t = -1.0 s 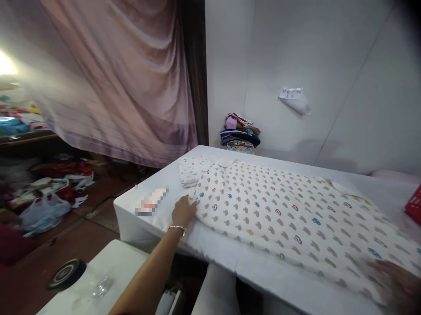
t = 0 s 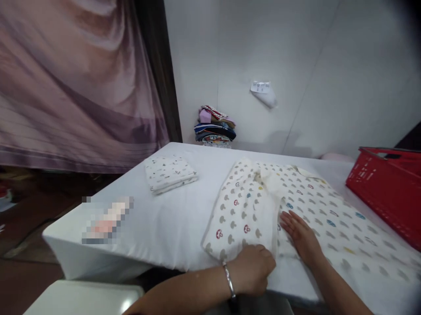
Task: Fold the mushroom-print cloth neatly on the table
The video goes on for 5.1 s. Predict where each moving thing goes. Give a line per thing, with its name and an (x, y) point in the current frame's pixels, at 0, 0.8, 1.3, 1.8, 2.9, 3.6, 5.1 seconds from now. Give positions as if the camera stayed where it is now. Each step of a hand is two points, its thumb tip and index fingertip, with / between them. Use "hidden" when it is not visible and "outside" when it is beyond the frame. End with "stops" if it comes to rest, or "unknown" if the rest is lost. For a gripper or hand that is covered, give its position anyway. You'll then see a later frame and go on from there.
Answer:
mushroom-print cloth: (296, 206) (309, 214) (311, 211) (316, 212) (298, 219) (297, 215) (266, 222)
left hand: (266, 283)/(271, 276) (273, 183)/(272, 181) (269, 177)/(270, 178) (250, 173)/(249, 174) (240, 210)/(246, 201) (234, 200)/(236, 198) unknown
right hand: (292, 219)/(288, 213) (282, 191)/(283, 189) (281, 188)/(278, 186) (276, 182)/(275, 171) (246, 203)/(246, 197) (252, 210)/(249, 200) (273, 182)/(267, 181)

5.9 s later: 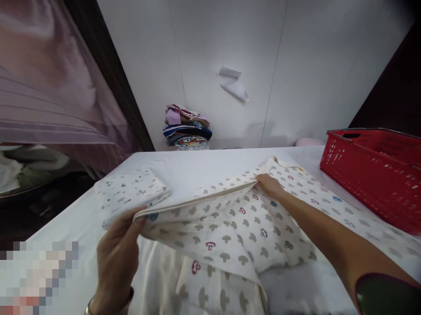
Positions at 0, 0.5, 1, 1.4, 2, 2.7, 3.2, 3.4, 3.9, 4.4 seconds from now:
mushroom-print cloth: (253, 227) (244, 232) (251, 237) (257, 237) (264, 231) (267, 230) (266, 233) (265, 234) (265, 238) (271, 224)
left hand: (144, 213)/(145, 201) (145, 196)/(146, 194) (154, 233)/(155, 234) (168, 238)/(175, 223) (232, 240)/(230, 238) (230, 235)/(228, 228) (215, 246)/(210, 245) (210, 245)/(209, 245) (221, 237)/(219, 229) (247, 254)/(248, 253)
right hand: (260, 181)/(255, 179) (291, 175)/(285, 175) (297, 203)/(295, 205) (291, 219)/(290, 220) (295, 225)/(292, 225) (299, 225)/(294, 226) (299, 222)/(295, 223) (297, 222)/(293, 222) (271, 235)/(268, 235) (257, 257)/(252, 254)

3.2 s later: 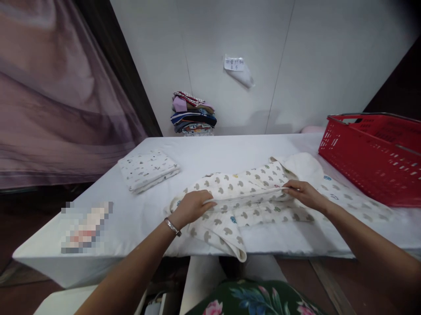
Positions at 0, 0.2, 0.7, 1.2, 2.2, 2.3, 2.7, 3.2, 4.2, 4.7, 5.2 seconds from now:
mushroom-print cloth: (257, 196) (256, 197) (254, 197) (261, 189) (246, 188) (246, 193) (239, 198) (239, 198) (239, 208) (239, 200) (242, 193)
left hand: (215, 202)/(212, 203) (212, 201)/(211, 203) (220, 195)/(219, 191) (240, 209)/(241, 209) (191, 159)/(188, 162) (195, 164)/(191, 167) (197, 174)/(193, 177) (196, 184)/(194, 185) unknown
right hand: (284, 190)/(282, 192) (283, 190)/(281, 191) (260, 196)/(258, 198) (247, 210)/(244, 209) (318, 154)/(321, 154) (319, 154)/(321, 155) (314, 167)/(313, 168) (309, 205)/(302, 199) (278, 168)/(276, 170) (280, 164)/(277, 166) (319, 138)/(316, 141)

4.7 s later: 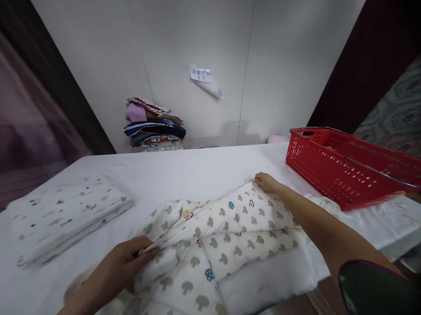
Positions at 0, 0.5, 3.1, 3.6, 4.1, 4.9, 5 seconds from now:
mushroom-print cloth: (217, 238) (221, 236) (215, 202) (197, 232) (204, 232) (210, 238) (210, 239)
left hand: (161, 249)/(151, 262) (150, 228)/(148, 230) (149, 254)/(158, 250) outside outside outside outside
right hand: (256, 180)/(254, 182) (293, 157)/(290, 159) (318, 166)/(312, 165) (333, 234)/(319, 230) (328, 249)/(310, 238) (325, 258)/(314, 255) (326, 263)/(315, 261)

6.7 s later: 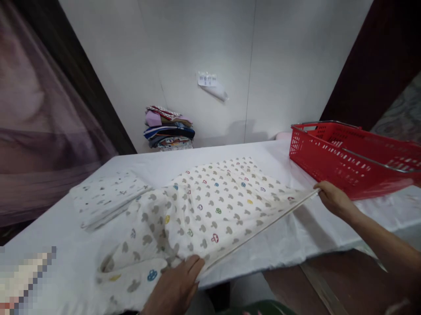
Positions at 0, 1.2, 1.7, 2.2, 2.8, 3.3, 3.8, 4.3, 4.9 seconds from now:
mushroom-print cloth: (204, 210) (203, 151) (208, 117) (227, 184) (235, 193) (234, 195) (223, 197) (221, 204) (217, 198)
left hand: (189, 283)/(203, 268) (150, 121)/(147, 122) (153, 109)/(155, 110) (186, 224)/(193, 224) (190, 234)/(195, 235) (194, 237)/(195, 237) (151, 218)/(151, 212) (128, 222)/(142, 214) (130, 242)/(125, 234)

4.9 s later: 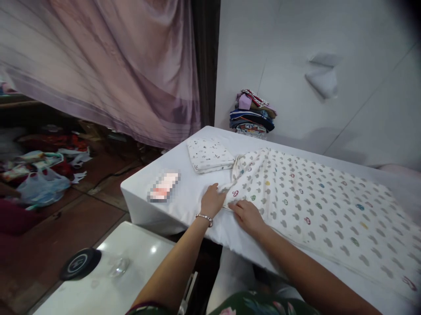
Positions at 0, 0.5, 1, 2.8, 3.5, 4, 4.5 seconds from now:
mushroom-print cloth: (319, 203) (307, 199) (305, 201) (272, 203) (271, 200) (288, 197) (332, 190)
left hand: (223, 192)/(219, 185) (209, 170)/(208, 173) (203, 173)/(202, 173) unknown
right hand: (236, 212)/(229, 207) (233, 207)/(226, 201) (224, 221)/(216, 214) (237, 149)/(240, 150) (257, 147)/(256, 148) (276, 146)/(277, 148) (354, 144)/(356, 145)

